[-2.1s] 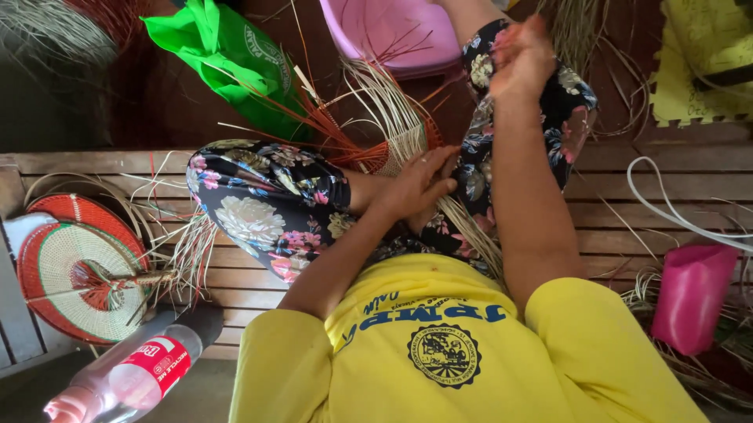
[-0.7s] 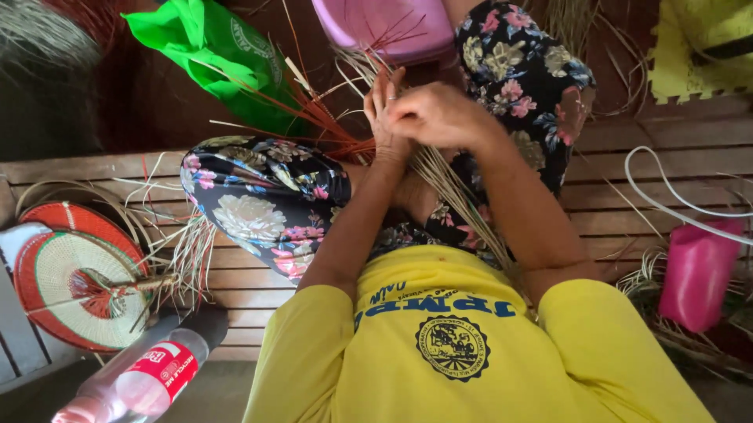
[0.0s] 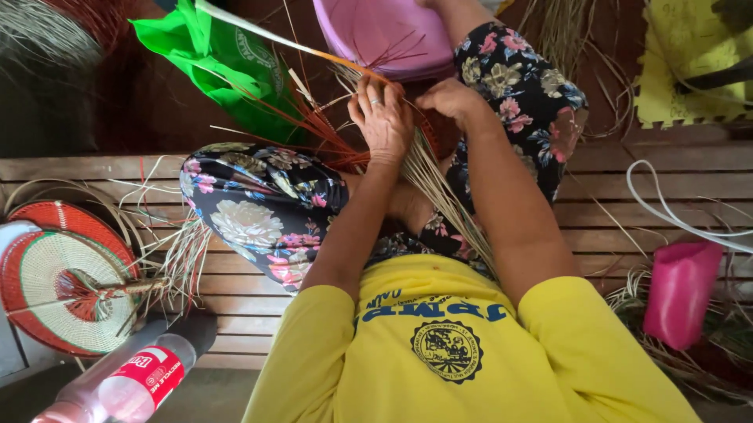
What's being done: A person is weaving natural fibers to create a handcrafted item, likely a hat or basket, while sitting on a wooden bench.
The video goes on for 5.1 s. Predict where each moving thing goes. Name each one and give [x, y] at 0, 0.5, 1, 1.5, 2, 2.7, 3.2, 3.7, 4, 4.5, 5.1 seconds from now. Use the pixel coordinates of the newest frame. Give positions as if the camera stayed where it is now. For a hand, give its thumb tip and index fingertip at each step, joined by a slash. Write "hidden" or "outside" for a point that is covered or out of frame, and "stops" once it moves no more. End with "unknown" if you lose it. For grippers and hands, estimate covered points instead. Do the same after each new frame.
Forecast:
orange fiber strand with a pale end: [329, 56] [364, 71] [394, 83] [441, 82] hidden hidden [394, 105] [369, 105] [391, 100] [372, 48] [442, 145]
left hand: [407, 110]/[397, 92] [434, 128]/[423, 120] [412, 111]/[402, 109] [429, 123]/[413, 113] [420, 117]/[407, 94] [432, 121]/[417, 113] [386, 132]/[377, 133] [379, 140]/[378, 139] [383, 139]/[377, 140] [389, 102]/[384, 104] [399, 121]/[394, 93]
right hand: [417, 101]/[419, 105] [543, 21]/[527, 24] [402, 96]/[421, 100] [508, 23]/[510, 24] [404, 90]/[401, 101] [530, 23]/[526, 22] [422, 95]/[421, 99] [426, 113]/[427, 117] [421, 112]/[423, 120] [419, 111]/[422, 108] [427, 88]/[430, 76]

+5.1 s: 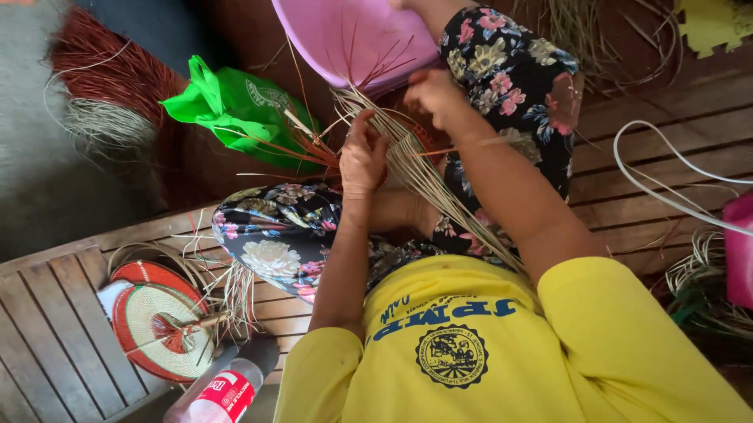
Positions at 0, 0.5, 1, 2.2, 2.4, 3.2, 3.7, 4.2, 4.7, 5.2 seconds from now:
partly woven red and cream fan with loose fibers: [402, 147] [414, 146] [404, 149] [406, 155] [404, 153] [405, 156] [400, 150] [394, 158] [381, 156] [385, 162]
orange fiber strand with a pale end: [433, 153] hidden hidden [350, 209] [345, 215] [305, 219] hidden hidden hidden hidden
left hand: [386, 139]/[373, 115] [398, 124]/[400, 147] [386, 156]/[379, 165] [356, 141]/[371, 148] [369, 151]/[367, 144] [316, 195]/[324, 200] [229, 206]/[243, 197] [204, 226]/[202, 225] [376, 137]/[370, 133] [368, 142]/[365, 140]
right hand: [411, 99]/[411, 86] [327, 189]/[319, 185] [413, 112]/[416, 120] [417, 118]/[420, 120] [417, 117]/[420, 118] [418, 114]/[422, 118] [410, 107]/[418, 114] [421, 132]/[414, 119] [308, 104]/[325, 94] [386, 155]/[394, 145]

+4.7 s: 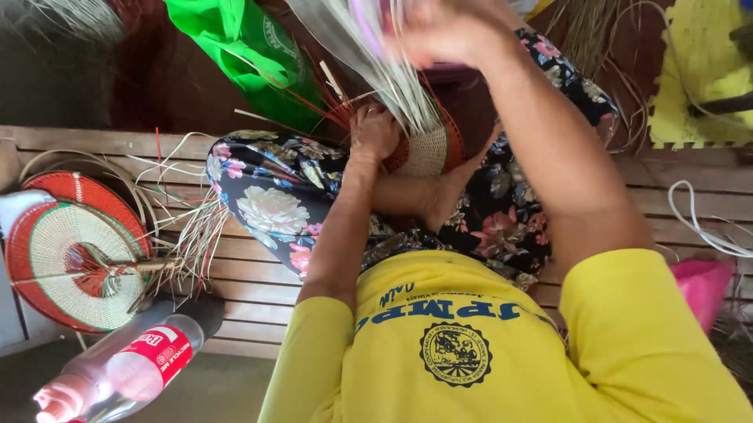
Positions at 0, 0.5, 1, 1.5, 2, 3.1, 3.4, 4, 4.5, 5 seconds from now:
left hand: [405, 120]/[396, 115] [396, 122]/[391, 119] [403, 142]/[400, 126] [407, 131]/[403, 120] [402, 131]/[394, 124] [393, 133]/[387, 132] [396, 140]/[393, 138] [400, 143]/[396, 135] [401, 141]/[398, 138] [395, 140]/[392, 136]
right hand: [393, 57]/[407, 54] [415, 141]/[425, 133] [413, 143]/[432, 138] [417, 140]/[430, 136] [418, 146]/[436, 142] [411, 141]/[431, 139] [414, 141]/[434, 139] [419, 144]/[440, 141] [420, 149]/[445, 145] [418, 141]/[437, 140]

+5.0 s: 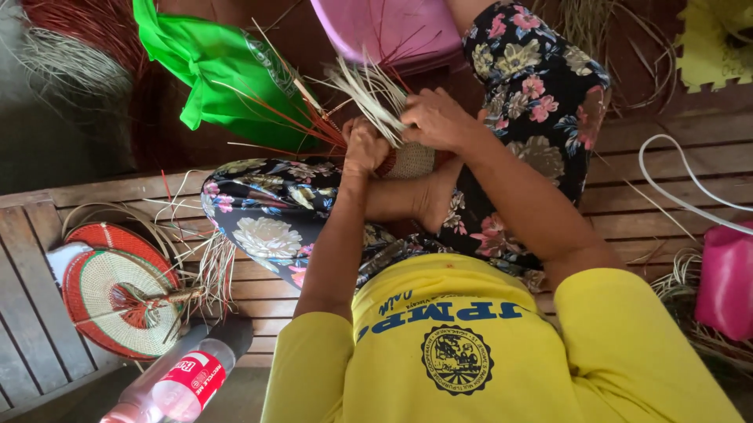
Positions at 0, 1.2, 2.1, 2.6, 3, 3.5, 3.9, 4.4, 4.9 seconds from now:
left hand: [384, 137]/[381, 133] [390, 131]/[386, 126] [397, 131]/[392, 129] [400, 131]/[392, 130] [396, 128]/[389, 132] [402, 132]/[396, 131] [393, 132]/[390, 130] [392, 131]/[390, 129] [395, 135]/[397, 119]
right hand: [399, 138]/[419, 133] [398, 125]/[416, 119] [406, 118]/[420, 117] [406, 129]/[426, 126] [400, 126]/[419, 120] [400, 116]/[417, 116] [405, 138]/[424, 131] [403, 130]/[425, 126] [402, 116]/[415, 115]

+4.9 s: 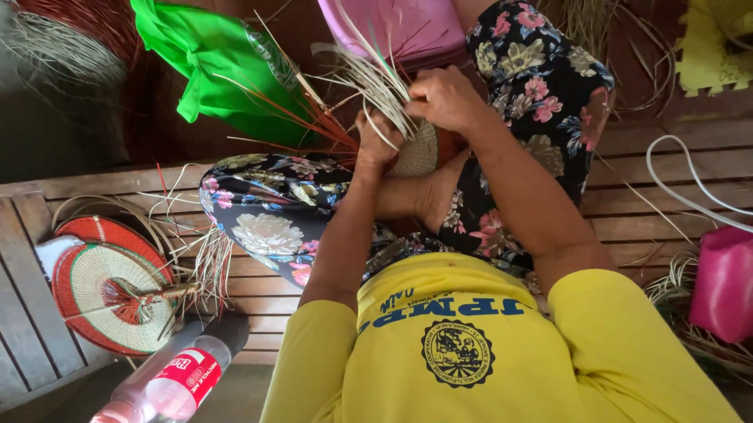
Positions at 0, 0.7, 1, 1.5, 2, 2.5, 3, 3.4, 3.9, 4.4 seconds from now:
left hand: [398, 130]/[401, 114] [398, 127]/[401, 117] [400, 125]/[398, 123] [408, 118]/[400, 115] [398, 125]/[397, 113] [397, 126]/[400, 114] [401, 123]/[405, 108] [405, 125]/[400, 112] [398, 123]/[399, 114] [411, 119]/[405, 111]
right hand: [409, 111]/[422, 110] [413, 109]/[422, 110] [421, 133]/[432, 125] [428, 121]/[434, 119] [427, 107]/[431, 110] [428, 124]/[438, 117] [425, 118]/[425, 111] [424, 104]/[421, 100] [433, 119]/[438, 116] [429, 108]/[427, 104]

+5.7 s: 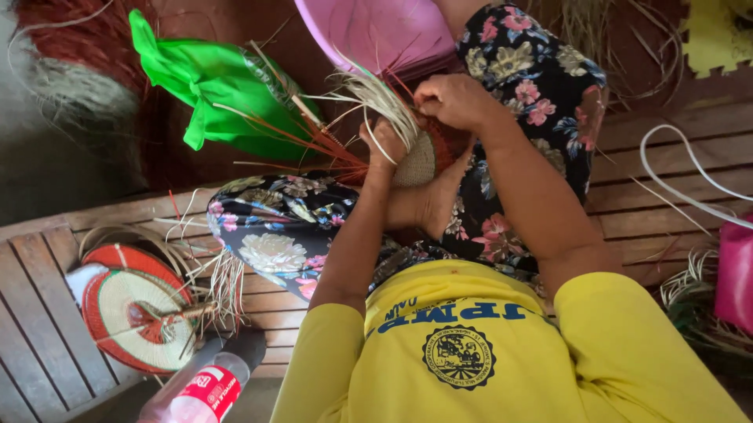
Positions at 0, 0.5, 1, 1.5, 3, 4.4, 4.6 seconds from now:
right hand: [424, 109]/[421, 108] [424, 116]/[421, 115] [422, 102]/[416, 103] [424, 121]/[426, 119] [428, 128]/[424, 116] [421, 130]/[421, 128] [412, 103]/[416, 108]

